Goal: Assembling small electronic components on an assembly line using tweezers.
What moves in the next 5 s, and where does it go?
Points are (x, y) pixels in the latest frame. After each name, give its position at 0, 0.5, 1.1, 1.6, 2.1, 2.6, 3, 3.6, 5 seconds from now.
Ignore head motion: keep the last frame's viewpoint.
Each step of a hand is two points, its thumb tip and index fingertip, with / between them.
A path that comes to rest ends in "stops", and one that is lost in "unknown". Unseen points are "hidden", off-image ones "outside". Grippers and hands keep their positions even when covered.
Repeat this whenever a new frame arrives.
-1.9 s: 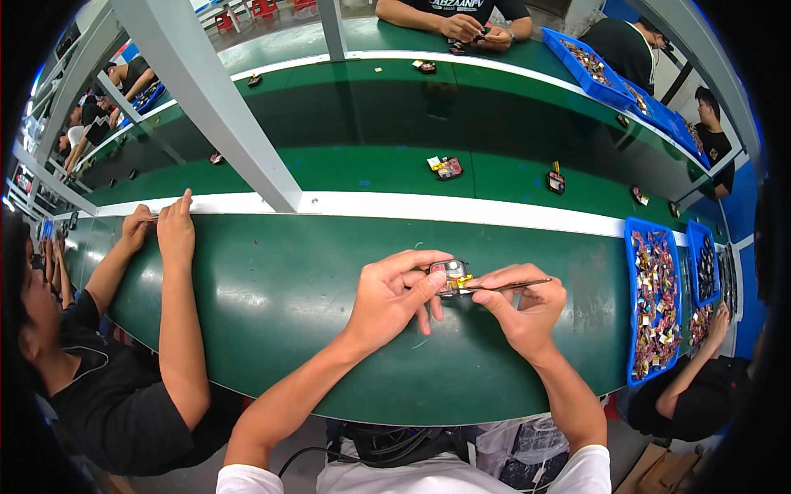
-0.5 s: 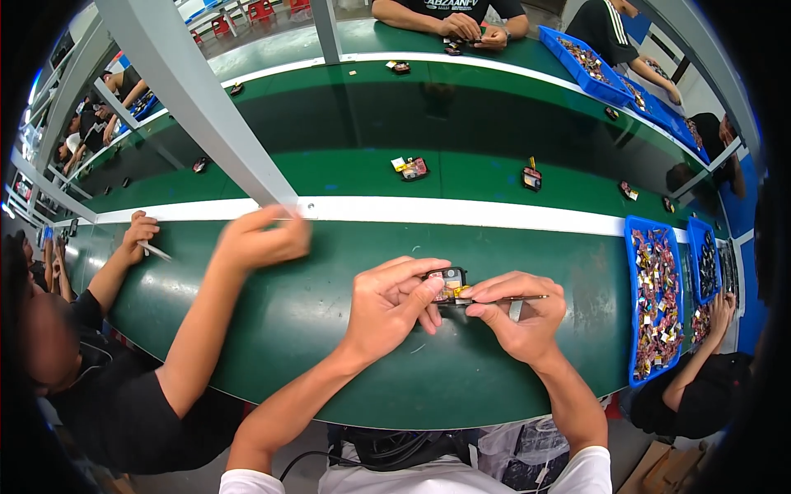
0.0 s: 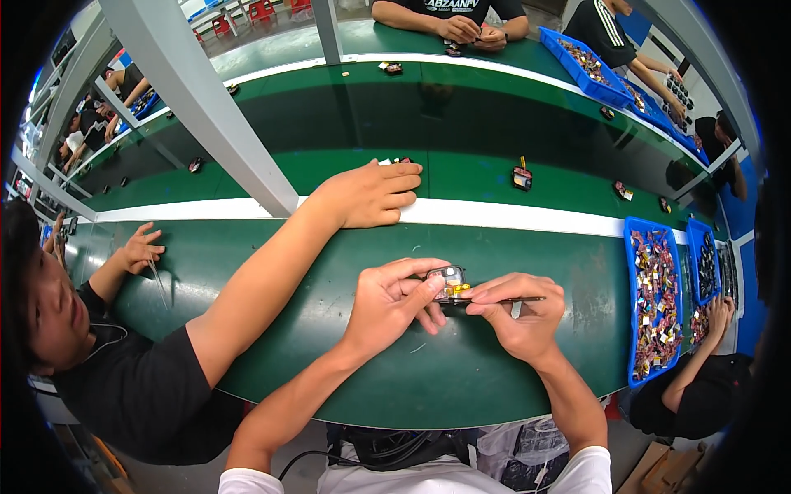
black tweezers: (502, 300) (493, 307) (487, 303) (486, 302) (482, 279) (486, 270) (479, 275) (482, 269) (478, 276)
small black electronic module with battery: (447, 284) (437, 278) (434, 279) (433, 276) (417, 253) (376, 163) (348, 161) stops
small black electronic module with battery: (522, 177) (522, 177) (522, 177) (522, 177) (522, 177) (522, 177) (500, 174) (510, 210) (398, 252)
left hand: (439, 281)/(448, 267) (438, 281)/(441, 265) (431, 271)/(434, 265) (435, 280)/(438, 262) (415, 247)/(417, 239) (372, 152)/(366, 149) (452, 176)/(432, 179) (436, 190)/(425, 195) (411, 271)/(404, 245)
right hand: (471, 300)/(478, 301) (461, 302)/(465, 302) (458, 299)/(461, 300) (457, 297)/(460, 299) (462, 280)/(472, 274) (465, 270)/(477, 268) (461, 274)/(472, 273) (463, 273)/(474, 268) (458, 284)/(467, 272)

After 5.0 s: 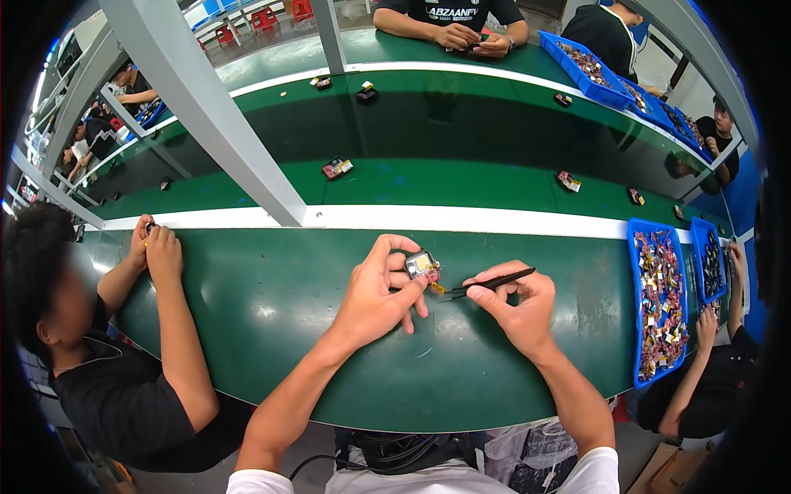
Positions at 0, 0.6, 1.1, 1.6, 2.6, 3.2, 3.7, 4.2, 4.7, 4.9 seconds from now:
black tweezers: (492, 283) (475, 294) (487, 286) (502, 270) (488, 273) stops
small black electronic module with battery: (424, 268) (439, 268) (449, 285) (443, 288) (432, 273) (423, 278) (426, 275) (432, 277) stops
left hand: (425, 279)/(417, 253) (437, 279)/(427, 258) (435, 288)/(452, 264) (432, 285)/(439, 281) (424, 271)/(430, 260) (431, 270)/(434, 266) (432, 278)/(437, 266) (434, 279)/(440, 267) stops
right hand: (472, 290)/(480, 279) (457, 300)/(461, 284) (467, 288)/(474, 280) (488, 264)/(481, 267) (479, 282)/(480, 265) (481, 282)/(486, 271) (478, 283)/(488, 269) (472, 285)/(483, 272) (477, 279)/(485, 271) (477, 279)/(484, 271)

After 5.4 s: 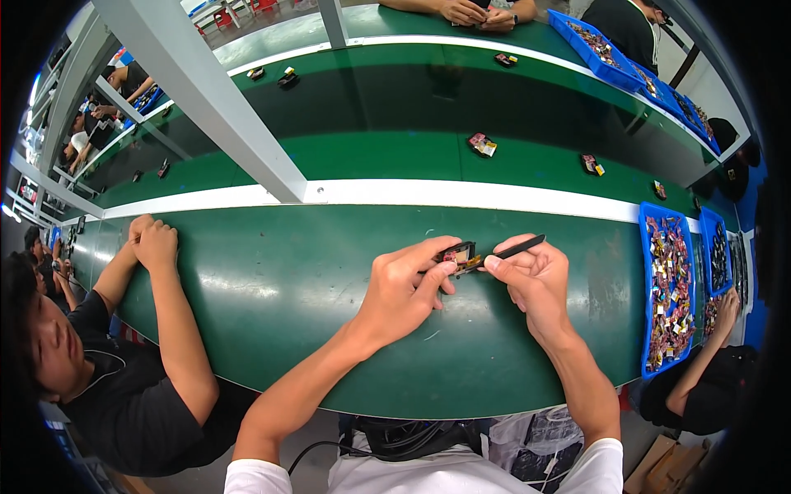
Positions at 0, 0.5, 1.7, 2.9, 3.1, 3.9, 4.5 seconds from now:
black tweezers: (504, 253) (512, 263) (509, 270) (508, 296) (500, 295) (512, 257) (504, 257)
small black electronic module with battery: (460, 258) (462, 259) (460, 263) (461, 264) (456, 264) (469, 149) hidden
left hand: (448, 265)/(457, 242) (449, 255)/(459, 244) (453, 257)/(465, 245) (457, 259)/(460, 249) (451, 258)/(456, 250) (462, 138)/(447, 128) (492, 139)/(492, 139)
right hand: (492, 260)/(499, 251) (491, 269)/(503, 258) (487, 274)/(499, 263) (486, 286)/(489, 288) (482, 288)/(482, 291) (495, 256)/(504, 247) (490, 261)/(500, 252)

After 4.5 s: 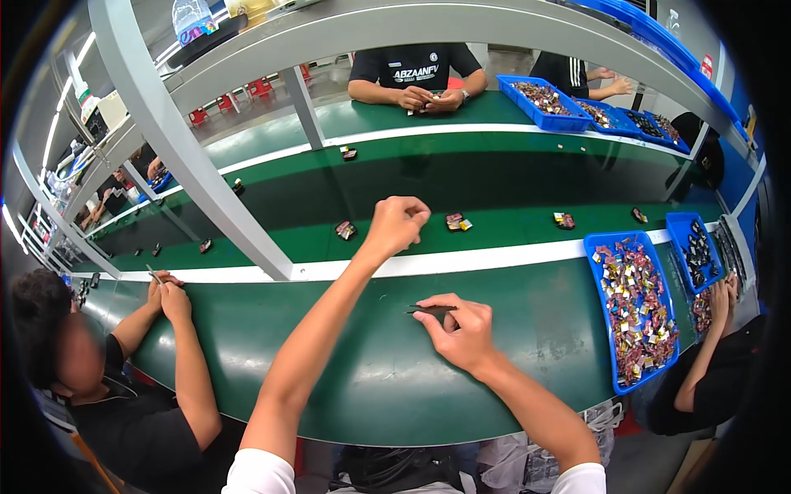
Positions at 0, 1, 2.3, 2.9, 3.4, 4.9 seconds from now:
small black electronic module with battery: (457, 222) (383, 287) (382, 309) (380, 309) (377, 310) (369, 310)
left hand: (424, 215)/(426, 215) (381, 279)/(380, 281) (394, 317)/(398, 305) (394, 318)/(398, 306) (393, 319)/(397, 305) (388, 314)/(399, 303)

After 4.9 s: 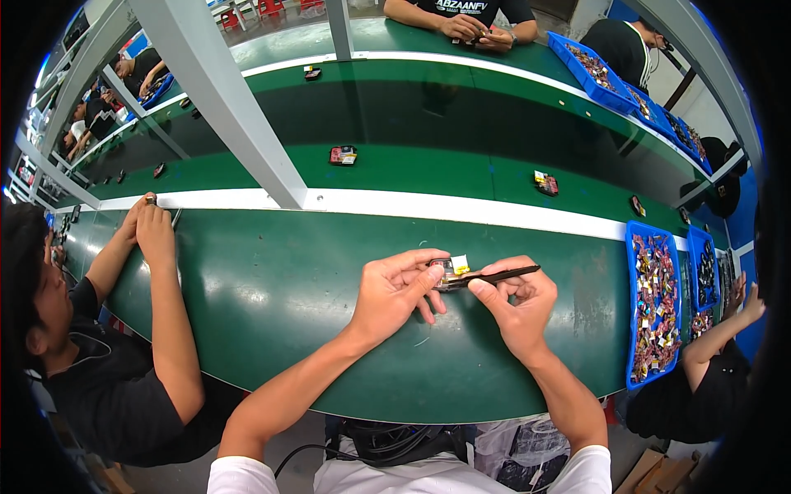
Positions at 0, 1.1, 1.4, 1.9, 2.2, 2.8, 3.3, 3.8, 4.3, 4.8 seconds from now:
black tweezers: (494, 277) (488, 301) (480, 300) (482, 273) (473, 278) (479, 277) (472, 276) (483, 260) (472, 244) (507, 240)
small black electronic module with battery: (449, 273) (445, 277) (444, 279) (412, 231) (408, 136) (415, 135) (377, 135) stops
small black electronic module with battery: (638, 205) (638, 205) (638, 205) (638, 205) (638, 205) (638, 205) (638, 205) (638, 205) (588, 197) (585, 173)
left hand: (437, 268)/(447, 255) (440, 272)/(444, 263) (439, 273)/(442, 264) (404, 222)/(400, 219) (406, 131)/(402, 132) (409, 136)/(404, 136) (483, 196)/(475, 191) (595, 167)/(588, 168) (583, 183)/(580, 179) (575, 163)/(574, 166)
right hand: (473, 283)/(485, 272) (465, 296)/(472, 297) (461, 298)/(467, 296) (466, 277)/(477, 269) (458, 280)/(467, 274) (463, 280)/(474, 273) (460, 281)/(472, 273) (463, 271)/(474, 261) (487, 249)/(491, 244) (488, 246)/(496, 238)

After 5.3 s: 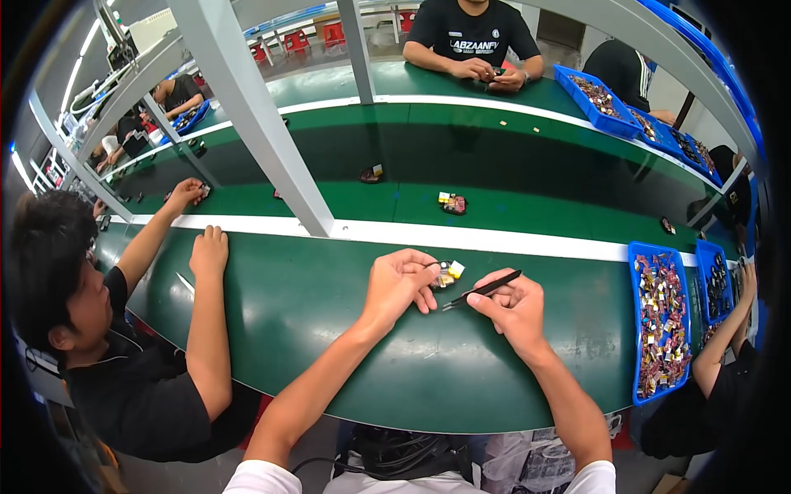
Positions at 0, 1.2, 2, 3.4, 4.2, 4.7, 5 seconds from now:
black tweezers: (483, 289) (498, 287) (498, 286) (499, 296) stops
small black electronic module with battery: (446, 273) (457, 281) stops
left hand: (437, 267)/(436, 265) (453, 287)/(457, 276) (453, 288)/(457, 272) (451, 282)/(461, 270) (455, 290)/(461, 269) stops
right hand: (473, 296)/(481, 285) (486, 293)/(492, 285) (487, 292)/(493, 285) (484, 299)/(494, 291) (484, 299)/(493, 290) (482, 301)/(490, 296) (483, 303)/(491, 299)

